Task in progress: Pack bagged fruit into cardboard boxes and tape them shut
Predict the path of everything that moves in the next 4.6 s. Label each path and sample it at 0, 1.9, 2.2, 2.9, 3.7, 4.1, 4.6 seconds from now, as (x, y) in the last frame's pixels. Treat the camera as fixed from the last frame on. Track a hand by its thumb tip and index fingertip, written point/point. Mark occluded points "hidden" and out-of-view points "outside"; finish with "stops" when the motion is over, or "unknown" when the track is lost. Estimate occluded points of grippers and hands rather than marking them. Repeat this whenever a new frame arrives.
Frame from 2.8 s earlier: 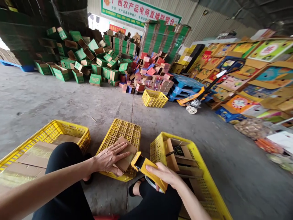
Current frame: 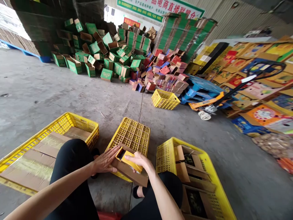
yellow tape dispenser: (130, 160) hidden (141, 168) (140, 169) (132, 167) (135, 170) (135, 171)
small brown cardboard box: (129, 166) (132, 167) (133, 167) (132, 167) (123, 164) stops
left hand: (117, 172)/(121, 150) (121, 177)/(127, 155) (122, 176)/(128, 155) (121, 174)/(129, 157) (115, 170)/(124, 154) (115, 172)/(125, 154) (119, 175)/(127, 156)

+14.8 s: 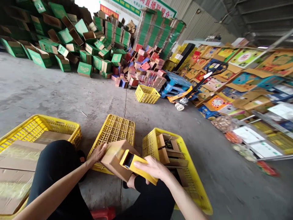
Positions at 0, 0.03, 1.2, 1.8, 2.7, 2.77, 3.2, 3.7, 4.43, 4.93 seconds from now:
yellow tape dispenser: (139, 166) (137, 165) (128, 152) (131, 154) (135, 155) (135, 155) (138, 156) (139, 157) (146, 161) (151, 165)
small brown cardboard box: (120, 159) (120, 158) (115, 151) (114, 152) (115, 152) stops
left hand: (107, 142)/(108, 142) (106, 140)/(108, 140) (106, 165)/(114, 147) (108, 165)/(115, 148) (111, 175)/(120, 150) (111, 175)/(119, 150) (112, 174)/(120, 150) (117, 177)/(126, 148) (119, 178)/(130, 152) (119, 178)/(130, 152)
right hand: (134, 162)/(141, 170) (133, 160)/(139, 168) (125, 150)/(131, 156) (127, 151)/(133, 158) (131, 153)/(137, 157) (132, 153)/(138, 156) (134, 154)/(140, 158) (135, 156)/(141, 159) (143, 160)/(148, 162) (147, 160)/(150, 165)

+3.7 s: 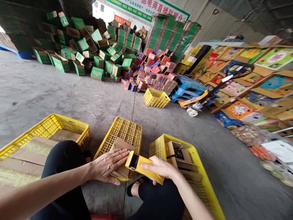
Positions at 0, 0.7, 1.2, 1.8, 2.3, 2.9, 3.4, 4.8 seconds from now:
yellow tape dispenser: (144, 167) (153, 172) (157, 177) (147, 178) (143, 177) (122, 162) (122, 163) hidden
small brown cardboard box: (121, 158) (122, 159) (121, 157) (123, 161) (115, 162) (118, 168) (121, 167) (122, 168)
left hand: (121, 185)/(131, 155) (123, 187)/(135, 159) (123, 187)/(135, 159) (125, 165)/(129, 147) (109, 147)/(112, 152) (104, 148)/(108, 146) (107, 174)/(112, 152) (111, 182)/(118, 157)
right hand: (140, 165)/(146, 169) (149, 171)/(154, 174) (154, 172)/(156, 177) (144, 174)/(148, 178) (139, 175)/(144, 175) (118, 159)/(123, 167) (118, 160)/(123, 169) unknown

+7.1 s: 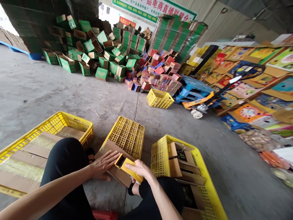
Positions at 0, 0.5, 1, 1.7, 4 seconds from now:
yellow tape dispenser: (129, 168) (131, 170) (134, 171) (135, 173) (132, 172)
small brown cardboard box: (116, 162) (117, 161) (117, 162) (117, 162) (111, 156)

